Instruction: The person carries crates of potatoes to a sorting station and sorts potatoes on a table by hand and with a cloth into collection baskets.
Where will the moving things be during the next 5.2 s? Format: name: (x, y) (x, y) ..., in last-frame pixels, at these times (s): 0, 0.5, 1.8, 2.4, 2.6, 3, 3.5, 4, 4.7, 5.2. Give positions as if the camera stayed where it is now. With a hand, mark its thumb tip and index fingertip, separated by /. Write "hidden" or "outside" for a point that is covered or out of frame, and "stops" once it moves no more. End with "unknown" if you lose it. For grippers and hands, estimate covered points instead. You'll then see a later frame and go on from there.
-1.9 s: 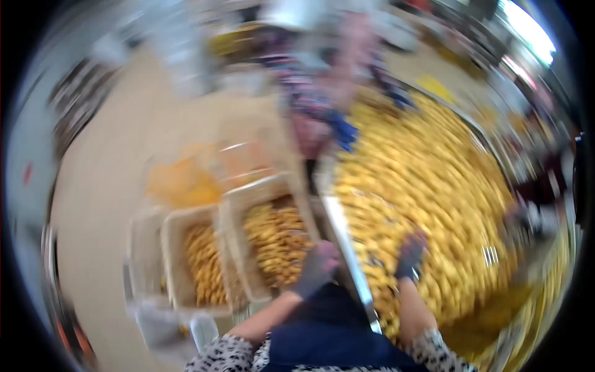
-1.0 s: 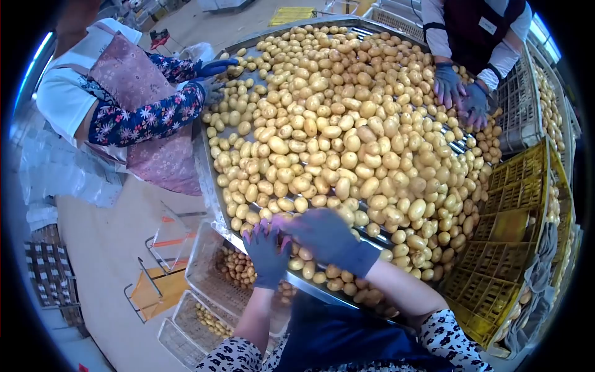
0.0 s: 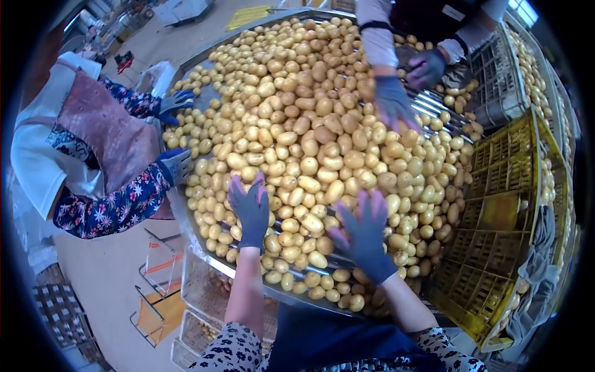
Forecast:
small yellow potato: hidden hidden hidden hidden hidden hidden hidden hidden (225, 194) (186, 335)
left hand: (264, 189)/(254, 175) (290, 192)/(288, 176) (276, 214)/(265, 198) (307, 279)/(308, 266) (263, 265)/(260, 255) (261, 243)/(246, 226) (316, 258)/(294, 234) (247, 184)/(229, 168) (236, 192)/(223, 184) (180, 327)/(183, 325)
right hand: (335, 230)/(336, 206) (347, 264)/(343, 246) (373, 277)/(374, 261) (520, 310)/(548, 268) (509, 264)/(534, 233) (511, 255)/(541, 244) (506, 250)/(534, 244) (384, 204)/(405, 178) (372, 205)/(394, 176) (374, 198)/(390, 176)

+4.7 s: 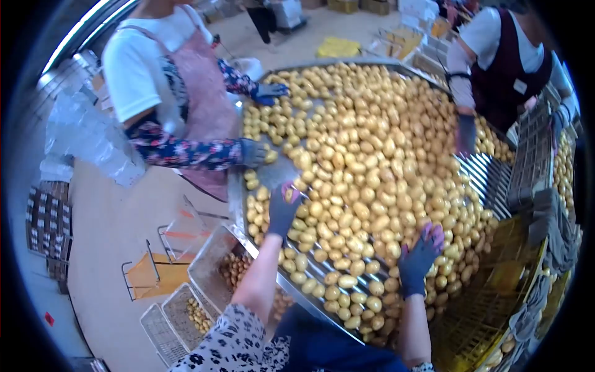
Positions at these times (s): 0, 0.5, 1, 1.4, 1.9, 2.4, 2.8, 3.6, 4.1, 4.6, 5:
small yellow potato: (289, 193) (180, 303) hidden hidden hidden hidden hidden hidden hidden hidden hidden
left hand: (300, 195)/(290, 184) (178, 293)/(181, 293) (312, 255)/(300, 231) (317, 221)/(309, 208) (380, 194)/(365, 169) (333, 185)/(320, 172) (330, 259)/(331, 239) (320, 177)/(317, 165) (320, 170)/(317, 170) (347, 238)/(360, 233) (317, 231)/(322, 222)
right hand: (406, 244)/(432, 224) (409, 240)/(429, 224) (405, 262)/(419, 242) (410, 270)/(419, 256) (411, 270)/(418, 258) (416, 270)/(423, 260) (414, 269)/(424, 257) (416, 269)/(424, 257) (415, 270)/(424, 257) (415, 274)/(424, 261) (377, 288)/(381, 274)

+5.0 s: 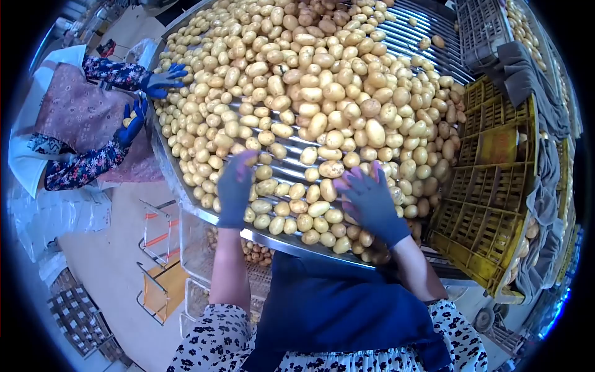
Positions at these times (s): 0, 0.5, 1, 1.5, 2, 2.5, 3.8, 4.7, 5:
left hand: (249, 165)/(251, 153) (320, 172)/(316, 163) (281, 165)/(274, 151) (166, 231)/(173, 222) (241, 197)/(225, 180) (268, 203)/(258, 184) (263, 202)/(243, 185) (290, 226)/(285, 201) (291, 223)/(286, 197)
right hand: (347, 199)/(343, 182) (362, 192)/(358, 175) (359, 185)/(358, 172) (361, 183)/(357, 173) (364, 190)/(362, 170) (340, 150)/(341, 123) (360, 252)/(384, 229) (349, 238)/(377, 210) (342, 231)/(363, 203)

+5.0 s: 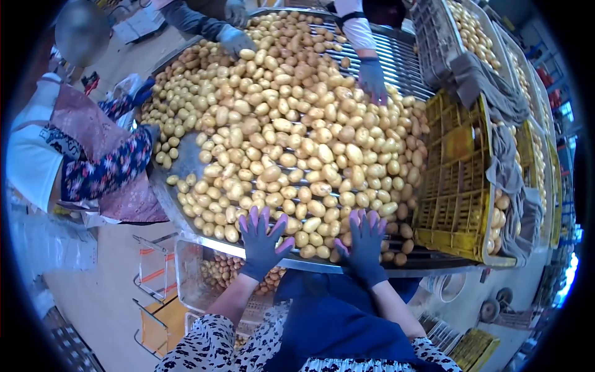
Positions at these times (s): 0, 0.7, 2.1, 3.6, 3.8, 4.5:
handful of blemished potatoes: hidden hidden hidden hidden (229, 131) (258, 237)
left hand: (290, 239)/(285, 216) (242, 139)/(232, 124) (243, 109)/(242, 99) (272, 108)/(272, 114) (210, 122)/(227, 110) (240, 221)/(261, 220)
right hand: (336, 240)/(351, 212) (332, 174)/(327, 152) (330, 166)/(333, 150) (311, 131)/(307, 125) (278, 156)/(273, 151) (292, 157)/(290, 145)

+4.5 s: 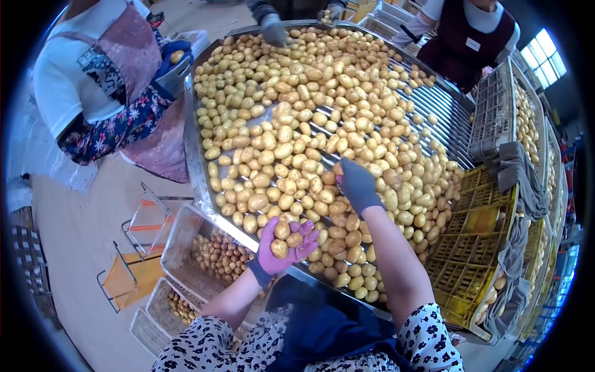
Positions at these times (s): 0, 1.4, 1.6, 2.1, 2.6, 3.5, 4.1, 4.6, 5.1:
handful of yellow potatoes: hidden hidden hidden hidden hidden hidden hidden (340, 218) (201, 214)
left hand: (272, 217)/(295, 224) (290, 183)/(284, 164) (264, 150)/(255, 137) (300, 200)/(294, 189) (302, 193)/(302, 177) (279, 155)/(277, 145) (301, 174)/(297, 168) (304, 180)/(307, 166) (189, 206)/(198, 200)
right hand: (339, 176)/(342, 164) (363, 226)/(368, 209) (364, 227)/(370, 212) (326, 229)/(326, 213) (355, 205)/(343, 201) (360, 228)/(358, 215) (305, 236)/(298, 221) (342, 222)/(336, 210) (298, 221)/(297, 199)

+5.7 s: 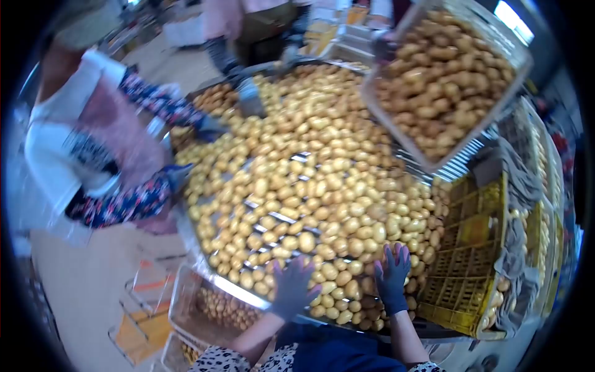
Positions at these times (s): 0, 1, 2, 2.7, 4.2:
left hand: (318, 284)/(309, 263) (311, 258)/(291, 236) (301, 255)/(274, 235) (291, 274)/(277, 255) (247, 239)/(240, 226)
right hand: (375, 265)/(386, 247) (502, 155)/(509, 147) (435, 230)/(434, 218) (413, 253)/(409, 243) (348, 208)/(347, 180)

